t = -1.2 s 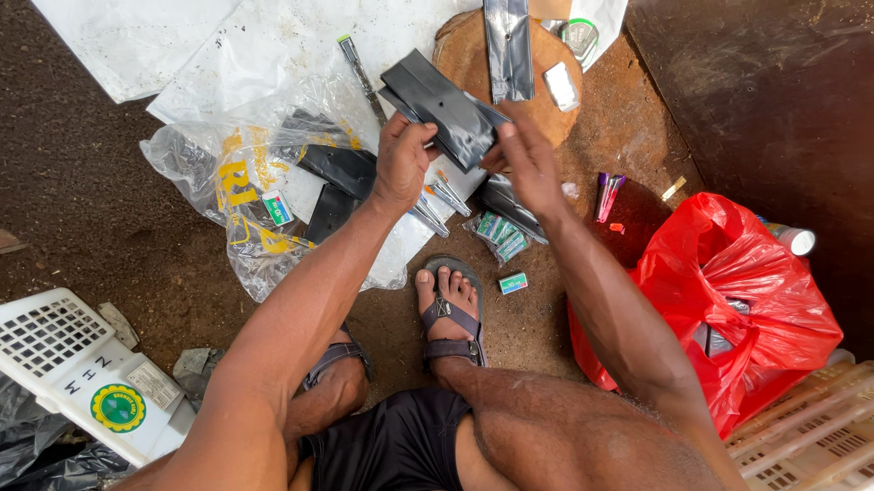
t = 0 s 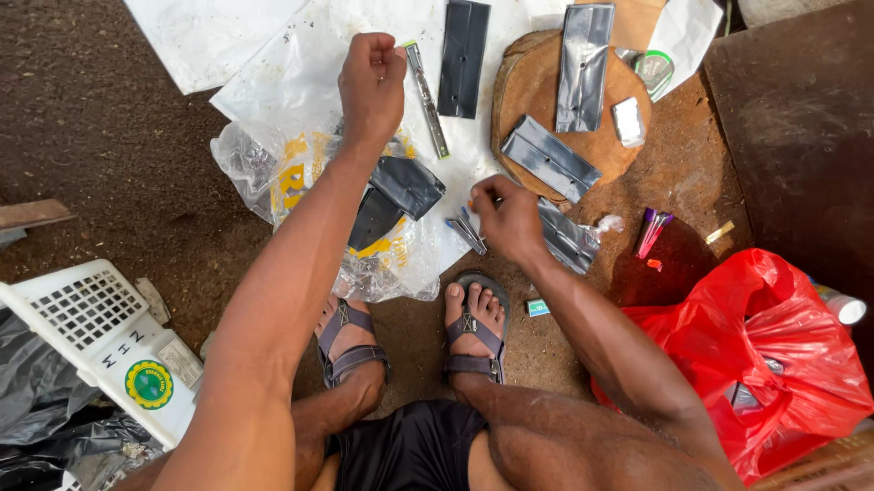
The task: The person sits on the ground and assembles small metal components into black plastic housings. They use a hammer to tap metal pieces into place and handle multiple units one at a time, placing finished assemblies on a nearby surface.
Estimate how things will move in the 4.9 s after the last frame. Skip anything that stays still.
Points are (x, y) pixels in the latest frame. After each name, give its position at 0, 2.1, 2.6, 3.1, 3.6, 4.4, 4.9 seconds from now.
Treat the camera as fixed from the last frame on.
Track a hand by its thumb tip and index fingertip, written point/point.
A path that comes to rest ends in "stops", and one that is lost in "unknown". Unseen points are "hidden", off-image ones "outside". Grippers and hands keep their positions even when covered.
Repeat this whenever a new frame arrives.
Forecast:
green and yellow packet: hidden outside (683, 34) (632, 166) (580, 128) (560, 155) outside
metal nail: hidden hidden hidden hidden hidden (736, 182) (571, 111)
left hand: (401, 46)/(391, 40) outside (615, 53)/(615, 31) (637, 166)/(650, 118) (548, 88)/(556, 66) (544, 136)/(567, 126) outside
right hand: (474, 187)/(475, 189) outside (747, 21)/(783, 22) (662, 169)/(645, 164) (656, 190)/(633, 160) (801, 160)/(786, 166) outside

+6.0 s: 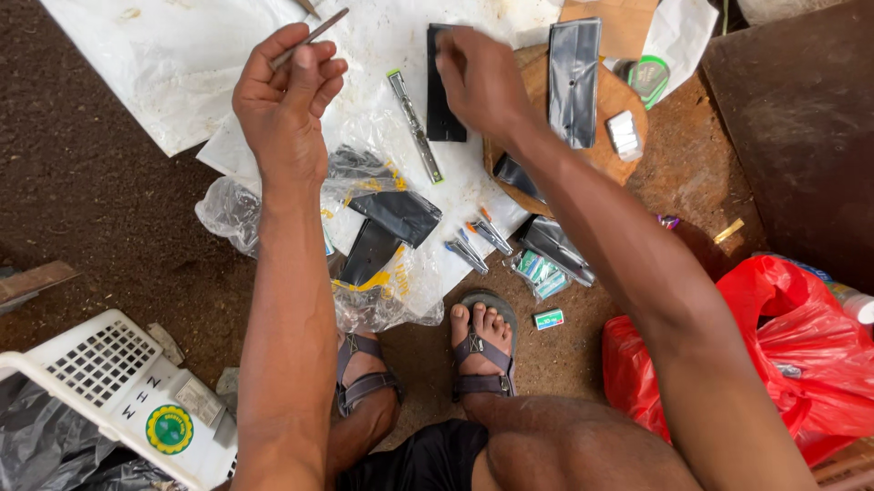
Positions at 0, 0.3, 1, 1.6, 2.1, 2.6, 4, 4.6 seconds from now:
claw hammer with orange handle: (309, 7) (399, 17) (790, 62) (698, 181) (684, 175) (683, 177) (681, 174) (698, 181)
metal nail: (310, 38) (323, 126) (529, 112) (593, 96) (593, 102) (596, 105) (598, 109) (587, 111)
left hand: (305, 55)/(302, 39) (281, 101)/(315, 116) (550, 127)/(551, 119) (600, 106)/(599, 107) (603, 113)/(605, 110) (605, 115)/(606, 111) (604, 114)/(600, 111) (590, 126)/(600, 117)

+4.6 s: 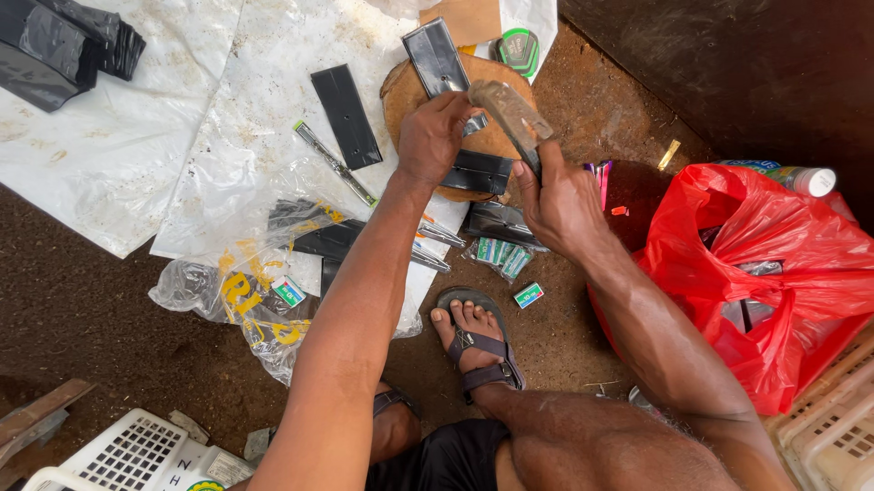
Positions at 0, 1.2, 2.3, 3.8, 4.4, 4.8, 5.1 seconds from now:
claw hammer with orange handle: (526, 143) (557, 163) (544, 166) (451, 94) (558, 166) (570, 181) (580, 190)
metal nail: (462, 101) (464, 91) (436, 59) (244, 86) (446, 145) (464, 132) (471, 149)
folded black plastic piece: (441, 71) (441, 71) (436, 62) (327, 67) (268, 51) stops
left hand: (470, 113)/(475, 102) (471, 93)/(467, 95) (447, 62)/(450, 63) (319, 84)/(280, 90) (432, 176)/(434, 152) (469, 143)/(471, 143) (481, 155)/(481, 150)
right hand: (520, 165)/(537, 156) (542, 176)/(552, 182) (533, 177)/(536, 178) (421, 114)/(439, 96) (525, 183)/(543, 177) (541, 192)/(551, 191) (554, 200)/(562, 200)

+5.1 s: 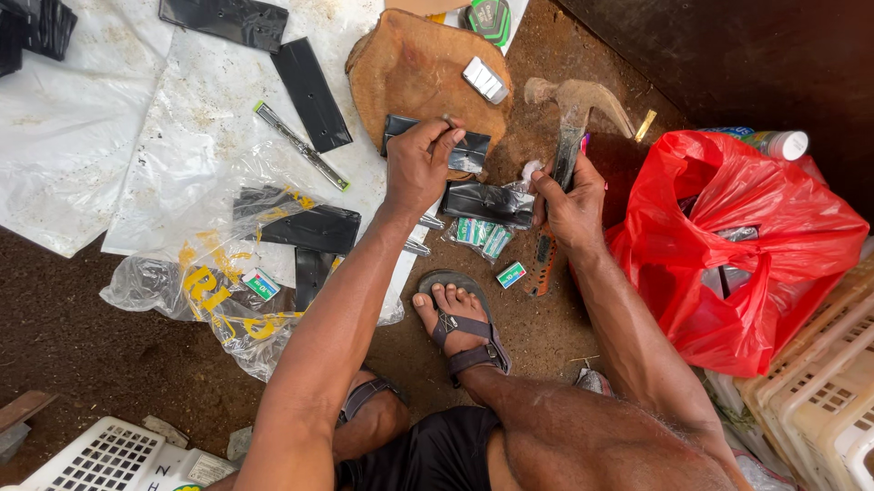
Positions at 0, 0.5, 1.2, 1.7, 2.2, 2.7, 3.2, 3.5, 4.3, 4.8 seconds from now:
claw hammer with orange handle: (563, 164) (561, 169) (555, 173) (528, 175) (511, 187) (523, 191) (545, 175) (518, 140) (497, 136) (490, 128)
metal nail: (449, 125) (453, 128) (464, 140) (464, 144) hidden hidden hidden hidden (362, 115) (304, 82)
folded black plastic piece: (437, 143) (437, 143) (437, 143) (437, 143) (437, 143) (437, 143) (426, 143) (435, 162) (418, 181) (213, 28)
left hand: (460, 131)/(460, 126) (461, 134)/(461, 128) (463, 143)/(465, 133) (464, 148)/(467, 136) (457, 153)/(464, 136) (458, 156)/(472, 139) (418, 111)/(430, 105) (430, 130)/(439, 126) (368, 128)/(395, 149) (215, 75)/(167, 46)
right hand: (537, 175)/(545, 176) (533, 182)/(542, 178) (529, 187)/(537, 183) (528, 198)/(536, 177) (515, 206)/(524, 207) (517, 205)/(528, 185) (517, 193)/(524, 195) (476, 168)/(500, 152) (451, 177)/(477, 166) (447, 159)/(472, 149)

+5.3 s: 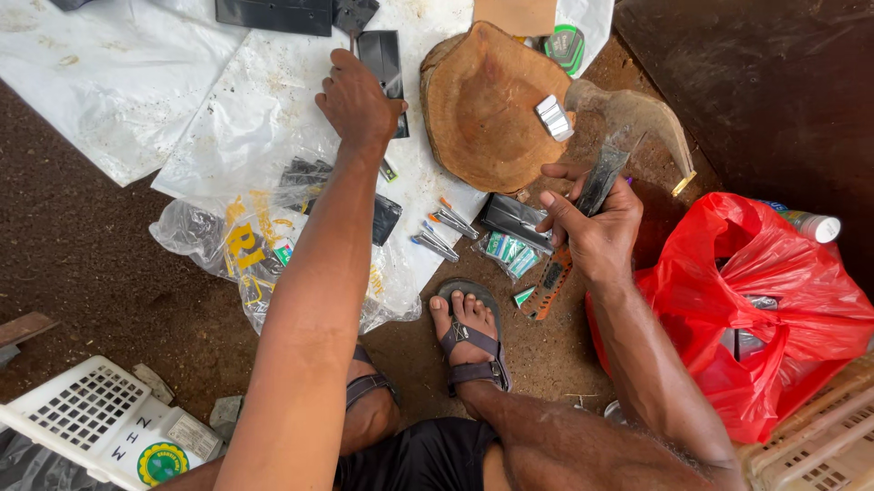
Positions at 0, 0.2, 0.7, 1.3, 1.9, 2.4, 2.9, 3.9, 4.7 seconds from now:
claw hammer with orange handle: (598, 184) (605, 186) (577, 175) (556, 160) (562, 173) (577, 171) (583, 191) (577, 190) (575, 189)
metal nail: (352, 48) (338, 54) (427, 108) (411, 114) hidden hidden hidden hidden hidden
folded black plastic piece: (385, 82) (387, 86) (480, 117) (492, 137) (503, 142) (510, 146) (512, 157) (514, 161) (513, 151)
left hand: (404, 105)/(352, 68) (405, 97)/(357, 75) (492, 128)/(452, 117) (475, 136)/(440, 130) (491, 109)/(498, 101) (494, 135)/(525, 117) (493, 139)/(505, 136) (505, 158)/(526, 155) (497, 167)/(528, 159)
right hand: (547, 198)/(575, 198) (555, 199)/(583, 200) (540, 174)/(554, 179) (526, 166)/(542, 169) (535, 188)/(552, 163) (542, 176)/(564, 165) (548, 191)/(563, 188) stops

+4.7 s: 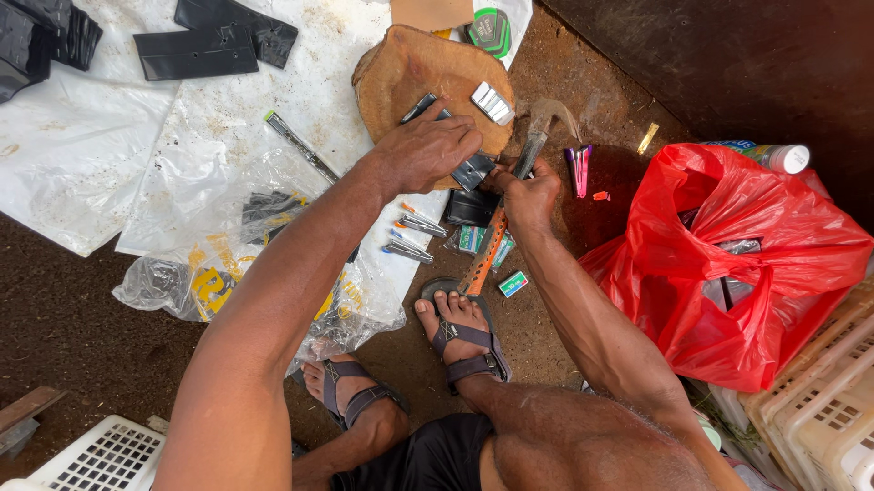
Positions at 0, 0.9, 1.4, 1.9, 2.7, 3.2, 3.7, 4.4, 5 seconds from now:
claw hammer with orange handle: (523, 166) (518, 170) (517, 174) (517, 174) (572, 230) (551, 231) (548, 187) (518, 162) (390, 114)
metal nail: hidden (457, 138) (459, 141) (460, 141) (476, 159) (473, 158) (462, 147) (443, 154) (266, 174)
folded black plastic piece: (451, 143) (443, 141) (444, 143) (442, 143) (439, 139) (439, 139) (439, 139) (468, 197) (354, 130)
left hand: (439, 162)/(465, 147) (468, 146)/(472, 139) (465, 146)/(467, 144) (464, 148)/(468, 145) (464, 164)/(475, 152) (459, 165)/(472, 152) (463, 148)/(468, 146) (453, 161)/(457, 165) (295, 174)/(289, 172)
right hand: (494, 173)/(505, 167) (494, 170)/(504, 166) (493, 172)/(502, 168) (494, 172)/(502, 168) (551, 243)/(542, 234) (530, 233)/(524, 202) (534, 190)/(529, 201) (475, 178)/(503, 162) (334, 113)/(358, 102)

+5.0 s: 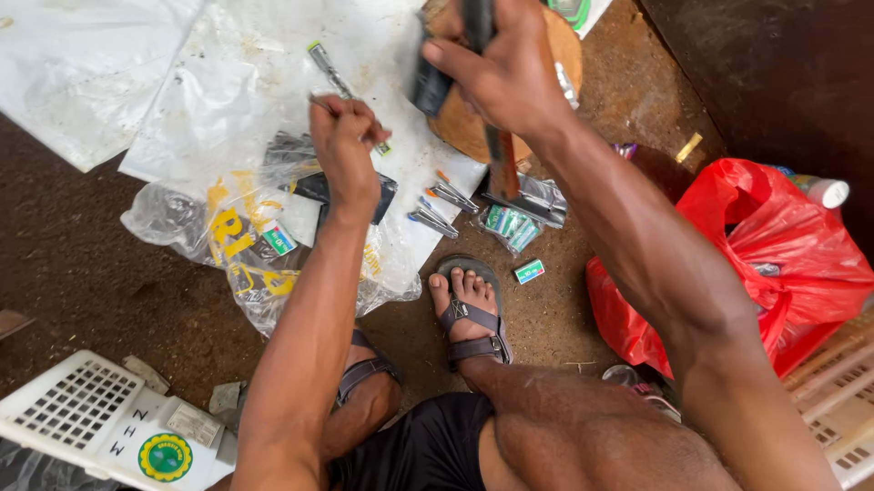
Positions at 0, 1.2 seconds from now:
claw hammer with orange handle: (485, 61) (588, 217)
folded black plastic piece: (432, 75) outside
folded black plastic piece: (530, 198) (555, 191)
left hand: (357, 109)/(350, 107) (525, 187)/(542, 171)
right hand: (429, 49)/(455, 42) (575, 217)/(580, 217)

